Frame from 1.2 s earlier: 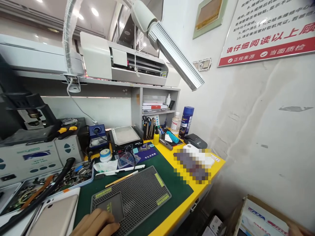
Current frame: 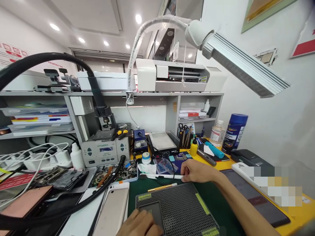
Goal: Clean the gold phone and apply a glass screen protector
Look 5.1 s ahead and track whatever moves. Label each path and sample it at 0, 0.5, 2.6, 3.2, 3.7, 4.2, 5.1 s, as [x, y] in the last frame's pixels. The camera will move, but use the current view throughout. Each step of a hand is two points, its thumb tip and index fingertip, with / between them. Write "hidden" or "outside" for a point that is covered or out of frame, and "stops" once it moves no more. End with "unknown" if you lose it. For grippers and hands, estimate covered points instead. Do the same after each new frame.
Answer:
white toothbrush: [164, 176] [170, 164] [170, 165] stops
gold-handled craft knife: [162, 187] [162, 187] hidden [149, 175] [150, 177] [152, 177] [169, 166]
right hand: [181, 178]/[182, 177] [184, 169]/[186, 169] [177, 156]/[178, 158] [175, 179]/[172, 180] [168, 173]/[172, 175] [168, 172]/[173, 175] [174, 157]/[178, 163]

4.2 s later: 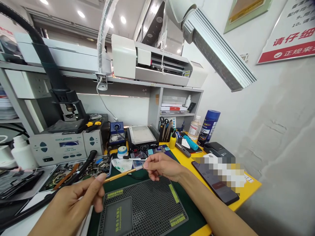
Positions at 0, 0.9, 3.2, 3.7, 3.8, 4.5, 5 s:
gold-handled craft knife: [124, 173] [145, 160] [146, 167] [145, 175] [145, 173] [156, 156] [153, 163]
gold phone with white front: [72, 209] [72, 209] [120, 196] [121, 196] [122, 196] [133, 188] [138, 201]
left hand: [103, 180]/[100, 199] [79, 187]/[84, 186] [134, 194]/[122, 174] [135, 193]/[123, 174] [134, 191]/[125, 174] [123, 206]/[133, 191] [108, 227]/[129, 207]
right hand: [142, 167]/[147, 169] [149, 151]/[153, 157] [145, 194]/[141, 184] [145, 203]/[149, 191] [144, 200]/[145, 190] [146, 163]/[149, 171] [147, 192]/[145, 185]

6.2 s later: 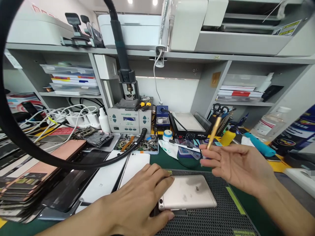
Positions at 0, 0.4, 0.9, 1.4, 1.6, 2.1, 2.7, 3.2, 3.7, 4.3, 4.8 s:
gold-handled craft knife: [212, 137] [199, 171] [198, 169] [197, 169] [197, 169] [197, 170] [196, 171] [196, 171] [193, 170] [197, 170] [199, 170]
left hand: [173, 215]/[183, 181] [173, 214]/[178, 184] [171, 211]/[179, 183] [170, 211]/[173, 189] [171, 212]/[173, 189] [172, 214]/[175, 189] [171, 212]/[173, 190] [171, 214]/[174, 190] [171, 195]/[174, 191] [174, 194]/[177, 198] [173, 195]/[178, 197]
right hand: [216, 149]/[202, 149] [186, 175]/[192, 185] [188, 178]/[192, 183] [187, 178]/[192, 184] [186, 177]/[192, 183] [185, 178]/[190, 184] [185, 181]/[191, 188] [184, 181]/[191, 187] [182, 170]/[193, 189] [182, 176]/[193, 192] [189, 173]/[188, 180]

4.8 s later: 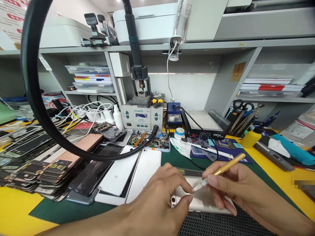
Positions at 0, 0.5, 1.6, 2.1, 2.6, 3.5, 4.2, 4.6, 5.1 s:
gold-handled craft knife: [218, 172] [220, 171] [232, 177] [235, 178] [224, 170] [225, 174] [225, 177] [212, 175] [211, 172]
left hand: [187, 196]/[192, 199] [198, 200]/[195, 199] [199, 200]/[197, 200] [200, 200]/[199, 198] [201, 198]/[196, 196] [199, 192]/[194, 197] [197, 197]/[194, 201] [181, 203]/[185, 199] [184, 211]/[188, 203]
right hand: [206, 175]/[203, 182] [208, 174]/[204, 177] [218, 186]/[222, 188] [215, 185]/[221, 191] [208, 173]/[206, 177] [212, 180]/[208, 181] [213, 186]/[209, 186] [205, 185]/[203, 181] [206, 183]/[207, 178]

